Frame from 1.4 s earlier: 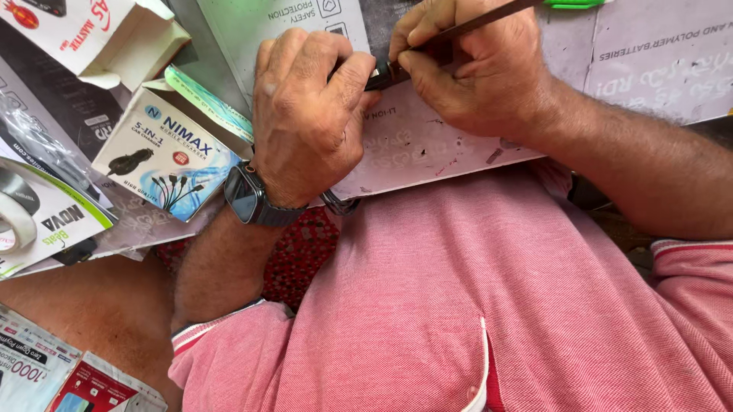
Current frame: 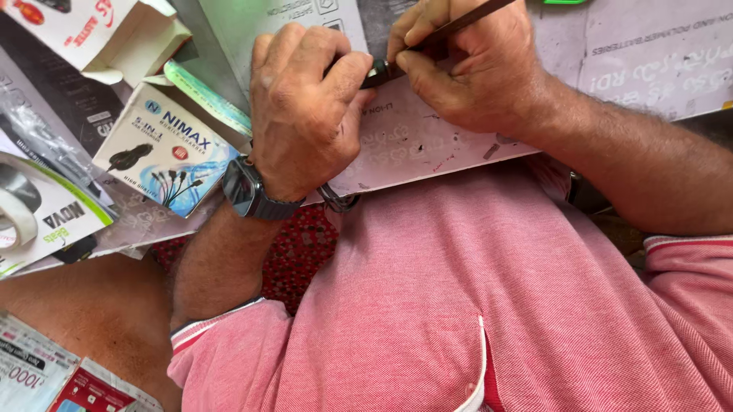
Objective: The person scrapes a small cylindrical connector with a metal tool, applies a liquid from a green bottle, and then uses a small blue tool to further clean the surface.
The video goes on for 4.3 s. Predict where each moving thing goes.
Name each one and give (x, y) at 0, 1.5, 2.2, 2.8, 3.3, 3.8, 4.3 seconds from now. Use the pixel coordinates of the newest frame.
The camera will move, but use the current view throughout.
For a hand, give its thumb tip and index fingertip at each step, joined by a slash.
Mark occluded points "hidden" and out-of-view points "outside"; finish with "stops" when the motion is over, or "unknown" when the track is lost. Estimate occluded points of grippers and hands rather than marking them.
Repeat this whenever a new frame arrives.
black car charger plug with cable: (370, 76) (379, 71) (378, 70) (375, 72) (375, 73) (360, 53) (341, 40)
metal hacksaw blade: (467, 21) (485, 37) (480, 39) (482, 28) (466, 57) (443, 82) (423, 106)
left hand: (365, 91)/(366, 64) (387, 96)/(383, 54) (383, 96)/(383, 55) (379, 97)/(378, 59) (376, 101)/(372, 66) (371, 79)/(359, 49) (359, 56)/(337, 20)
right hand: (405, 47)/(423, 38) (420, 63)/(437, 53) (416, 60)/(432, 53) (417, 55)/(432, 50) (408, 71)/(427, 58) (408, 140)/(401, 128) (433, 119)/(437, 104)

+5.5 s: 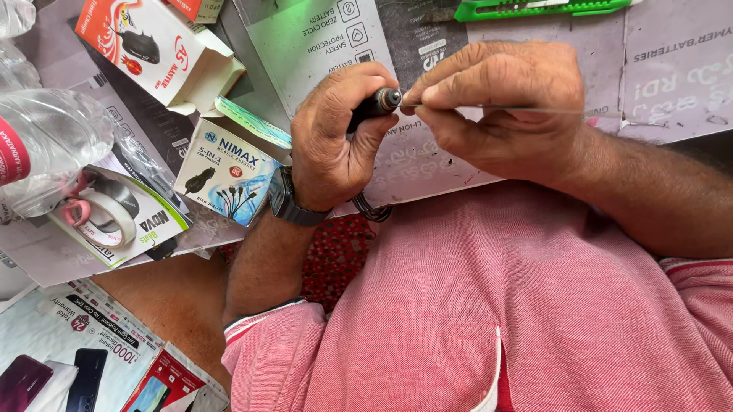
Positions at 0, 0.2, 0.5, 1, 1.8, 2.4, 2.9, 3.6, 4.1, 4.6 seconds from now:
black car charger plug with cable: (371, 106) (367, 107) (374, 101) (372, 126) (363, 115) (367, 122) (360, 122) (363, 115) stops
metal hacksaw blade: (510, 109) (517, 82) (521, 63) (501, 62) (482, 41) (478, 64) (482, 67) (482, 58) stops
left hand: (400, 120)/(381, 82) (400, 109)/(374, 82) (402, 110)/(379, 81) (395, 129)/(377, 104) (385, 120)/(369, 91) (384, 128)/(368, 99) (383, 131)/(368, 101) (388, 123)/(371, 96) stops
right hand: (421, 105)/(433, 97) (423, 96)/(433, 84) (426, 92)/(445, 68) (426, 107)/(443, 81) (407, 96)/(425, 70) (402, 106)/(424, 91) (401, 104)/(425, 87) (401, 99)/(419, 84) (400, 98)/(418, 82) (402, 95)/(423, 77)

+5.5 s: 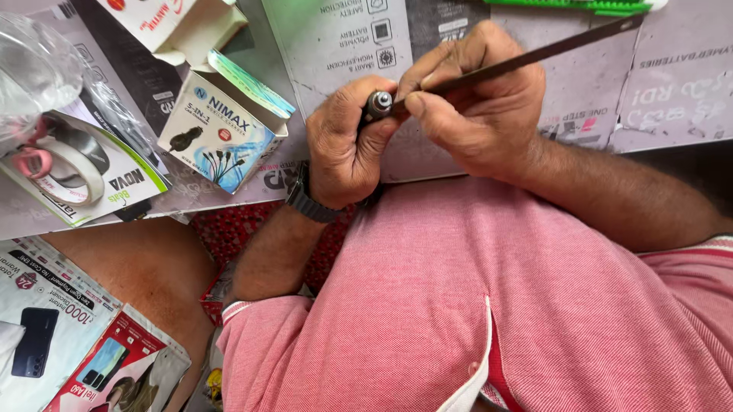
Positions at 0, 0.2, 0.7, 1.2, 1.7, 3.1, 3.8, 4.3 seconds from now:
metal hacksaw blade: (515, 64) (512, 55) (520, 53) (519, 63) (508, 62) (513, 84) stops

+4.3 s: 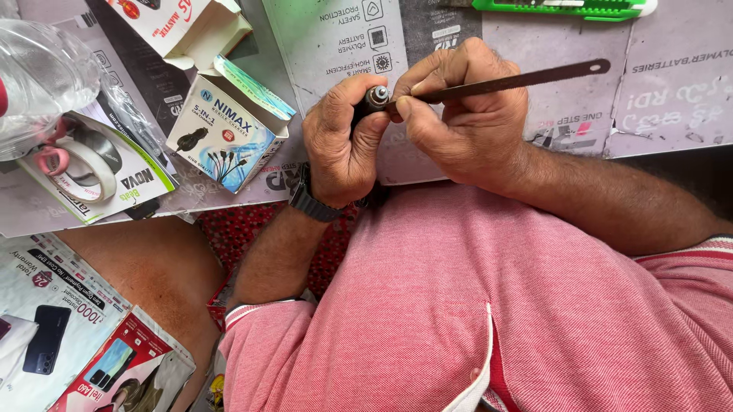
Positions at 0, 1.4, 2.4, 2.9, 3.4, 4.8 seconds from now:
black car charger plug with cable: (369, 103) (367, 116) (366, 116) (360, 102) (363, 119) (372, 120)
metal hacksaw blade: (497, 85) (499, 59) (505, 45) (506, 25) (504, 75) (520, 77)
left hand: (385, 111)/(374, 81) (388, 125)/(375, 100) (386, 124)/(372, 91) (381, 117)/(371, 86) (386, 123)/(366, 94) (387, 142)/(385, 93)
right hand: (408, 98)/(431, 89) (416, 93)/(433, 82) (414, 77)/(432, 72) (412, 72)/(433, 64) (412, 83)/(439, 79) (416, 91)/(445, 84)

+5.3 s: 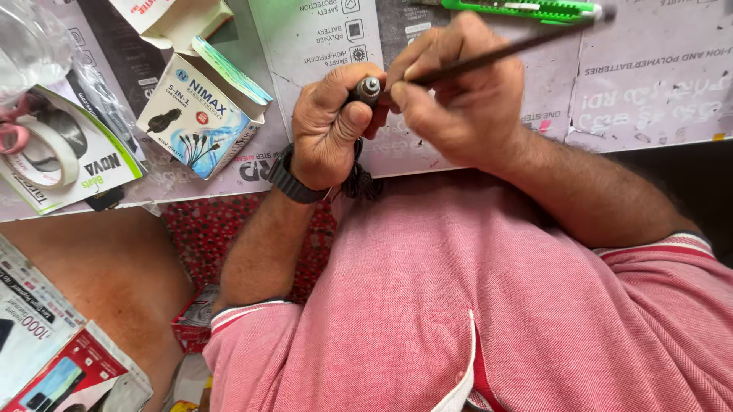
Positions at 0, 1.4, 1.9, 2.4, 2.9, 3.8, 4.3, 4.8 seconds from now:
black car charger plug with cable: (363, 93) (358, 106) (362, 98) (361, 87) (366, 84) (376, 95) (383, 102) (383, 106)
metal hacksaw blade: (496, 55) (499, 59) (502, 56) (501, 58) (505, 57) (453, 101) (487, 55) (478, 63)
left hand: (364, 114)/(385, 80) (361, 124)/(384, 100) (367, 114)/(380, 86) (388, 97)/(372, 70) (391, 94)/(373, 68) (393, 105)/(376, 76) (383, 121)/(365, 101) (382, 127)/(365, 112)
right hand: (401, 88)/(430, 74) (407, 81)/(432, 75) (406, 81)/(433, 73) (410, 72)/(436, 70) (415, 66)/(441, 65) (410, 87)/(423, 84) (423, 86)/(429, 75) (414, 88)/(425, 86)

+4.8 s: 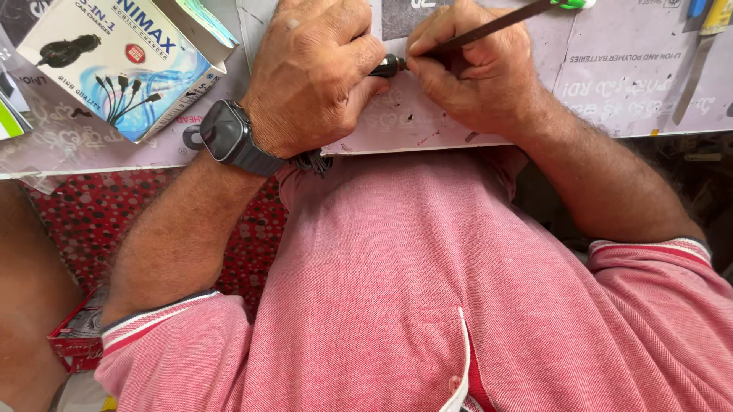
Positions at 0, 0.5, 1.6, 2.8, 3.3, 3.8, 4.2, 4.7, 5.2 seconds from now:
black car charger plug with cable: (383, 66) (379, 64) (385, 63) (389, 62) (372, 62) (362, 51) outside outside (307, 22)
metal hacksaw blade: (487, 29) (475, 19) (481, 20) (464, 10) (546, 56) (515, 34) (414, 8) (415, 18) (415, 18)
left hand: (377, 91)/(362, 70) (379, 91)/(365, 70) (380, 86)/(367, 63) (383, 84)/(376, 57) (390, 76)/(382, 37) (382, 63)/(362, 26) outside outside (337, 44)/outside
right hand: (413, 51)/(428, 49) (414, 51)/(423, 49) (419, 50)/(427, 47) (431, 30)/(429, 39) (416, 57)/(445, 48) (401, 50)/(425, 44) (413, 84)/(412, 11) unknown

